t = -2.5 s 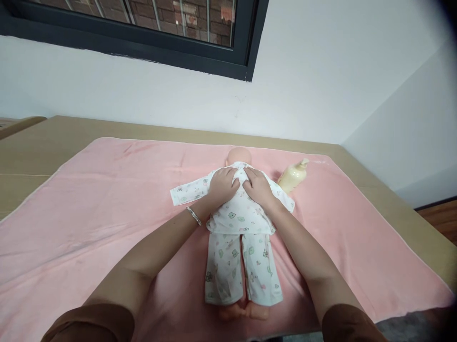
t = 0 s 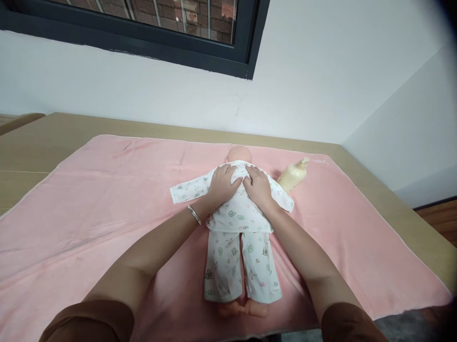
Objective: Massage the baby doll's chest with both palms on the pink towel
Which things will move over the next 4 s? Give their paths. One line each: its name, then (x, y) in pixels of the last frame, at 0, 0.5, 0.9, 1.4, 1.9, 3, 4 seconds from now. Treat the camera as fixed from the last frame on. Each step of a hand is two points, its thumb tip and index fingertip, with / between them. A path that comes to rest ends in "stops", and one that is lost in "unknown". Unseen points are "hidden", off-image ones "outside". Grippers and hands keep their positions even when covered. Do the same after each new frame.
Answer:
left hand: (240, 177)/(238, 168) (239, 178)/(239, 169) (239, 178)/(238, 178) (238, 178)/(243, 174) (237, 178)/(241, 170) (238, 179)/(241, 170) (237, 178)/(237, 176)

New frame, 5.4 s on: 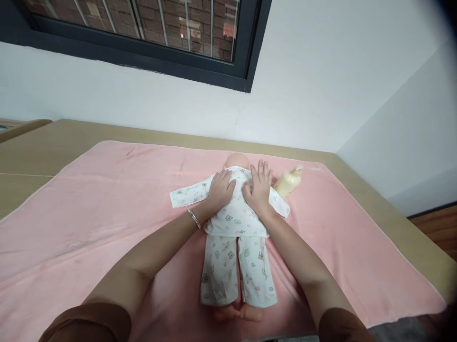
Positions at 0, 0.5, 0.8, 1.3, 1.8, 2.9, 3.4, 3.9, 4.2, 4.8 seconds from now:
left hand: (233, 180)/(234, 172) (231, 178)/(233, 170) (232, 178)/(232, 170) (291, 202)/(296, 207) (283, 168)/(298, 172) (251, 197)/(265, 185) (223, 157)/(248, 163) (255, 189)/(283, 188) (230, 160)/(239, 155) (222, 166)/(230, 167)
right hand: (246, 183)/(248, 165) (237, 187)/(236, 172) (236, 187)/(234, 174) (288, 177)/(289, 159) (294, 174)/(288, 172) (231, 241)/(216, 205) (235, 228)/(228, 193) (249, 234)/(249, 186) (256, 177)/(253, 159) (236, 186)/(233, 175)

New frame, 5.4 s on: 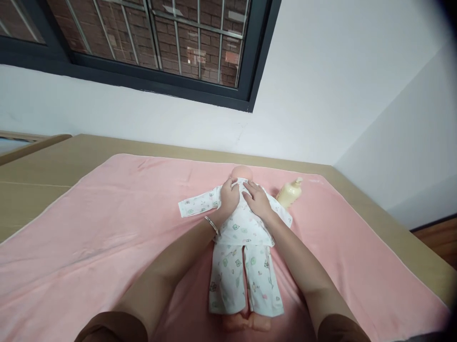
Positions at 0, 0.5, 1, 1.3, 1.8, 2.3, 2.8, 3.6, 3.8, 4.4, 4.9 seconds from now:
left hand: (234, 184)/(238, 180) (237, 189)/(240, 185) (241, 192)/(243, 185) (240, 192)/(241, 190) (241, 192)/(241, 192) (240, 192)/(240, 189) (240, 193)/(241, 187) (240, 193)/(240, 193) (240, 193)/(239, 189) (240, 193)/(238, 191) (240, 193)/(239, 194)
right hand: (244, 192)/(242, 184) (248, 190)/(250, 192) (248, 192)/(245, 184) (249, 193)/(246, 189) (249, 193)/(245, 188) (249, 193)/(244, 187) (249, 193)/(244, 184) (251, 194)/(244, 188) stops

